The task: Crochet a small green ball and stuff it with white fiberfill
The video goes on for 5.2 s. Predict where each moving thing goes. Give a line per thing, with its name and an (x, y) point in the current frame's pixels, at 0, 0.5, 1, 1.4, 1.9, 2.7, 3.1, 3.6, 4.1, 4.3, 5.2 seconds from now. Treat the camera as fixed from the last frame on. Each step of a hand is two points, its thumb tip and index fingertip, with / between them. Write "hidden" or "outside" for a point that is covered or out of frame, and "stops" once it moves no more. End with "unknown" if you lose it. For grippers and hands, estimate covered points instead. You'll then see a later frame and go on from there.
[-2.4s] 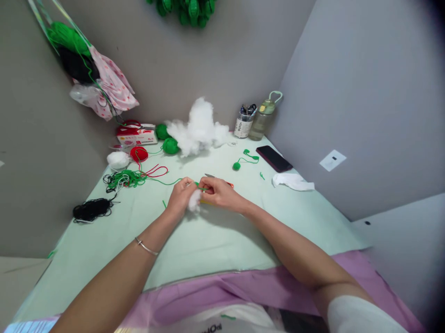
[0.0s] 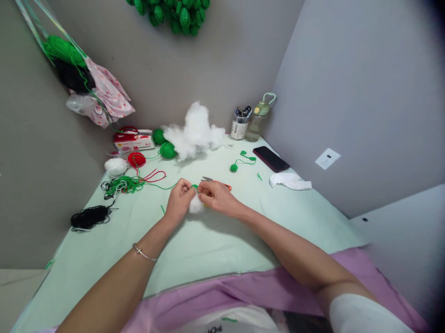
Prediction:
small tuft of white fiberfill: (196, 203) (201, 201) (194, 199) (194, 197) (198, 188) (195, 182) (193, 186) (193, 183) (195, 182) (189, 184) (201, 195)
left hand: (200, 190)/(190, 190) (202, 186)/(194, 189) (198, 184)/(188, 187) (196, 185)/(189, 187) (201, 185)/(199, 186) (202, 188)/(201, 185) (199, 191)/(198, 187) (202, 189)/(198, 184) (203, 188)/(201, 186) (201, 190)/(197, 188) (203, 188)/(197, 189)
right hand: (202, 196)/(204, 197) (202, 189)/(207, 193) (199, 187)/(203, 192) (204, 190)/(203, 187) (205, 182)/(210, 188) (205, 185)/(209, 191) (202, 193)/(205, 199) (201, 187)/(205, 191) (200, 187)/(206, 193) (198, 196)/(202, 199) (206, 191)/(208, 193)

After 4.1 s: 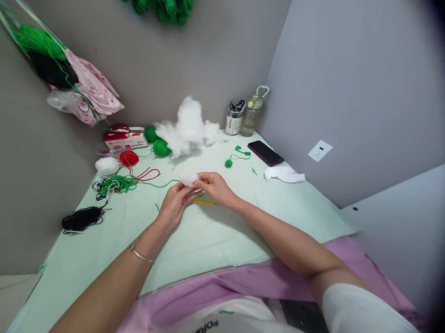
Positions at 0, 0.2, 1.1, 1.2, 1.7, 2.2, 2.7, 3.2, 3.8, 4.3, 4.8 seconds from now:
small tuft of white fiberfill: (188, 179) (183, 181) (195, 192) (195, 193) (192, 194) (191, 196) (194, 187) (193, 193) (192, 194) (191, 189) (193, 192)
left hand: (197, 185)/(195, 182) (194, 186)/(191, 185) (197, 185)/(191, 185) (197, 185)/(190, 187) (192, 183)/(183, 184) (194, 183)/(185, 186) (192, 180)/(188, 183) (192, 184)/(181, 185) (194, 184)/(184, 186) (188, 180)/(180, 184) (192, 181)/(185, 184)
right hand: (194, 183)/(200, 189) (192, 193)/(197, 196) (201, 187)/(202, 190) (201, 190)/(202, 191) (193, 186)/(198, 189) (197, 190)/(198, 191) (200, 184)/(200, 186) (191, 184)/(197, 192) (196, 188)/(196, 193) (193, 181)/(200, 186) (197, 185)/(199, 191)

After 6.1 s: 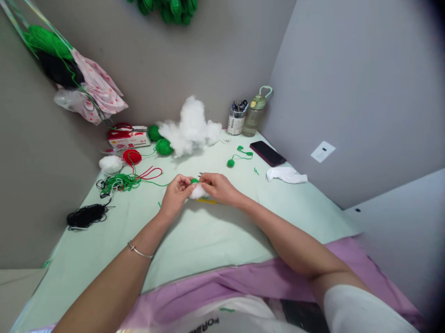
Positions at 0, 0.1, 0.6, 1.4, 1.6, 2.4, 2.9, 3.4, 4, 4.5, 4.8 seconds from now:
left hand: (198, 185)/(188, 184) (196, 184)/(186, 185) (196, 183)/(189, 184) (195, 181)/(189, 184) (196, 183)/(187, 185) (195, 178)/(194, 172) (194, 181)/(189, 177) (195, 180)/(187, 178) (193, 182)/(184, 181) (199, 182)/(190, 181) (195, 183)/(186, 184)
right hand: (202, 186)/(203, 190) (201, 189)/(200, 193) (200, 182)/(203, 187) (199, 182)/(203, 186) (197, 186)/(198, 190) (198, 179)/(197, 185) (196, 183)/(193, 186) (196, 180)/(200, 188) (192, 190)/(190, 191) (198, 181)/(201, 188) (197, 192)/(199, 193)

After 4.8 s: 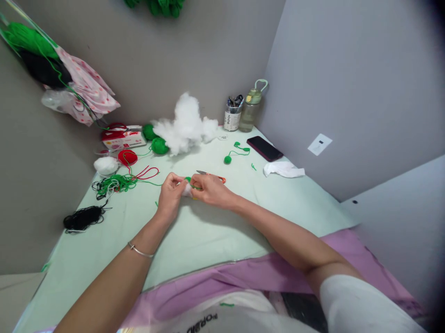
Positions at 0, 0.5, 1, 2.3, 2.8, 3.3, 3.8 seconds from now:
left hand: (192, 181)/(182, 182) (191, 178)/(190, 175) (193, 181)/(188, 178) (190, 179)/(186, 175) (191, 181)/(187, 177) (193, 181)/(189, 177) (189, 182)/(183, 179)

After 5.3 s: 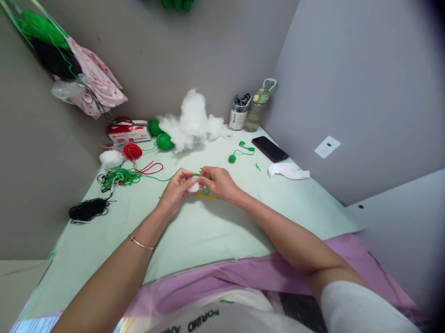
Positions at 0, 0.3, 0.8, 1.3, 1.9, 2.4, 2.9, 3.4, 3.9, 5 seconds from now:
small green crocheted ball: (196, 175) (192, 178) (195, 175) (193, 179) (194, 176) (195, 175) (194, 170) (190, 171) (160, 162) (192, 174)
small tuft of white fiberfill: (194, 187) (190, 190) (193, 183) (191, 189) (194, 185) (190, 183) (197, 178) (192, 178) (164, 169) (194, 183)
yellow crochet hook: (208, 196) (208, 196) (208, 196) (208, 196) (208, 196) (208, 196) (208, 196) (208, 196) (208, 196) (206, 169)
left hand: (199, 179)/(191, 176) (195, 180)/(188, 179) (196, 175)/(190, 177) (198, 180)/(188, 179) (198, 178)/(192, 175) (189, 171)/(192, 174) (197, 175)/(197, 163) (194, 175)/(191, 169) (164, 165)/(161, 162) (197, 177)/(193, 170)
right hand: (199, 179)/(200, 184) (196, 186)/(193, 190) (198, 179)/(200, 183) (196, 187)/(194, 189) (198, 180)/(198, 185) (196, 181)/(199, 185) (198, 174)/(203, 181) (194, 182)/(192, 187) (212, 168)/(207, 169) (198, 173)/(200, 176)

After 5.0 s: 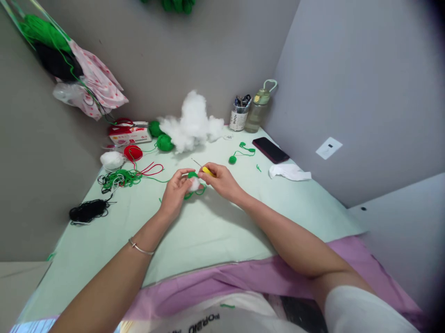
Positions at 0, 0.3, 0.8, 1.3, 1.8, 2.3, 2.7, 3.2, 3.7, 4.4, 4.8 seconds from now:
small green crocheted ball: (193, 176) (196, 179) (196, 176) (189, 173) (190, 173) (190, 174) (191, 174) (192, 174) (189, 174) (185, 174) (183, 170)
small tuft of white fiberfill: (194, 184) (198, 188) (197, 186) (190, 181) (192, 182) (192, 183) (193, 183) (193, 184) (190, 183) (186, 182) (185, 178)
yellow crochet hook: (207, 170) (206, 173) (205, 170) (212, 188) (213, 189) (212, 189) (209, 188) (203, 187) (198, 186) (209, 188) (211, 189)
left hand: (197, 178)/(193, 171) (201, 182)/(199, 175) (201, 179)/(198, 173) (193, 175)/(188, 168) (194, 176)/(190, 168) (195, 177)/(191, 170) (195, 177)/(192, 170) (194, 176)/(195, 172) (192, 175)/(193, 171) (189, 176)/(189, 169) (186, 172)/(186, 167)
right hand: (198, 175)/(201, 178) (198, 181)/(202, 179) (202, 175)/(202, 176) (203, 181)/(196, 187) (202, 182)/(197, 187) (203, 183)/(196, 188) (198, 184)/(198, 190) (198, 184)/(198, 192) (195, 187)/(194, 194) (198, 189)/(191, 198) (198, 179)/(190, 185)

